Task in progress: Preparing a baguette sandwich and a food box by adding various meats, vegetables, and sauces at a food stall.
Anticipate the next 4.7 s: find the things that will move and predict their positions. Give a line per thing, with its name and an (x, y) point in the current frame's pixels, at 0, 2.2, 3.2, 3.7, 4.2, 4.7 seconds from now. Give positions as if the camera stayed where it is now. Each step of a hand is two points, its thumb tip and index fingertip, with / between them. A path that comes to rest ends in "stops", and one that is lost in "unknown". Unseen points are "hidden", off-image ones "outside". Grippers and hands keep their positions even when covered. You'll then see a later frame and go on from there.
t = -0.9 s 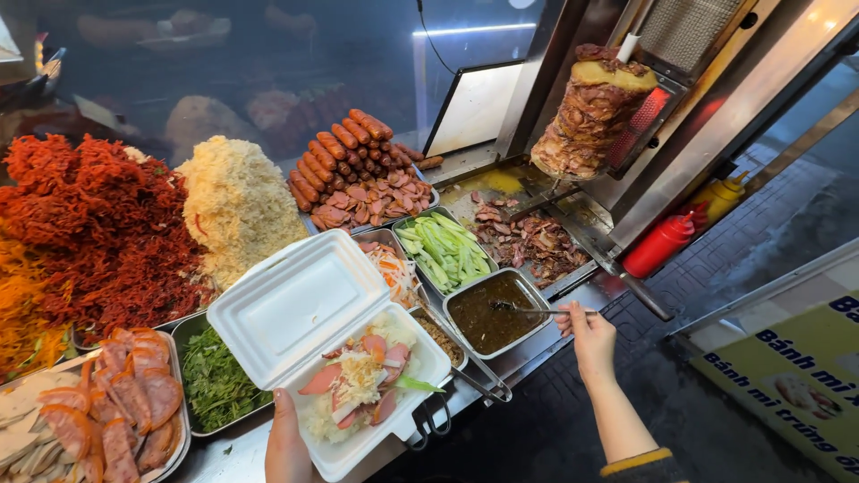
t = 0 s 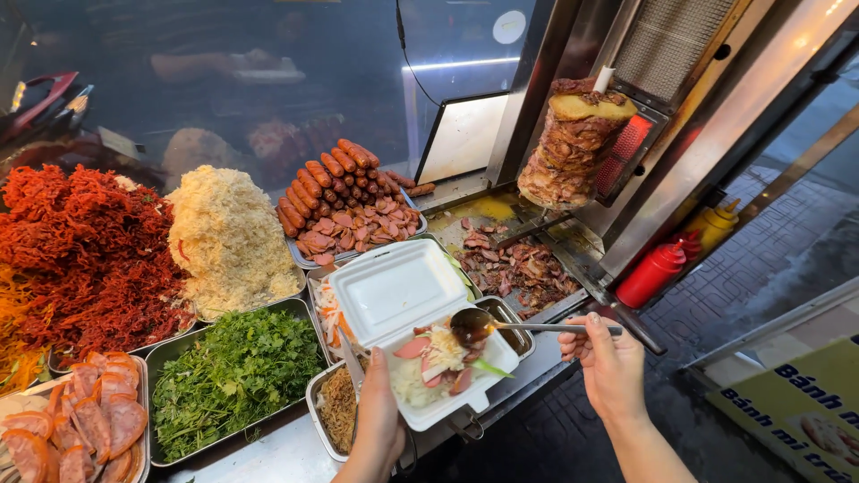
white foam clamshell food box: (423, 329) hidden (600, 370) (603, 364) (606, 359) (608, 354)
red squeeze bottle of mayonnaise: (651, 274) (651, 274) (795, 314) (648, 277) (637, 284) (637, 284)
red squeeze bottle of chili sauce: (689, 248) (689, 248) (689, 248) (689, 248) (656, 261) (800, 264)
right hand: (591, 317)/(569, 323) (671, 284)/(609, 258) (799, 324)/(746, 264) (645, 268)/(618, 269) (648, 262)/(630, 261) (784, 255)/(744, 238)

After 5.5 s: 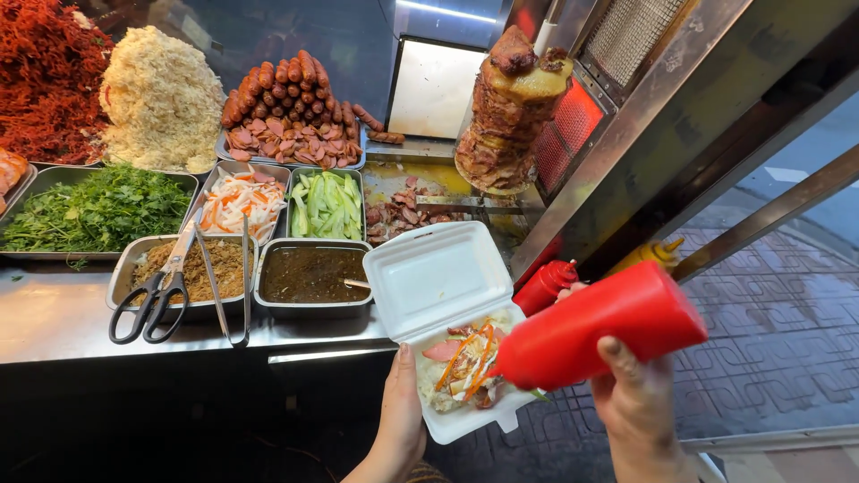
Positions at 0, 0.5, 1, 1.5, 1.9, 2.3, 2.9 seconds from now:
white foam clamshell food box: (454, 329) (453, 329) (368, 325) (77, 433) outside outside outside
red squeeze bottle of chili sauce: (601, 329) (639, 322) (612, 303) (596, 289) hidden hidden hidden
left hand: (404, 344)/(430, 328) (397, 345)/(423, 329) (307, 345)/(376, 335) outside/(87, 468) outside outside unknown
right hand: (613, 330)/(626, 278) (658, 325)/(669, 283) (626, 297)/(592, 288) (551, 274)/(534, 275) (217, 302)/(245, 269) (92, 292)/(147, 260) unknown

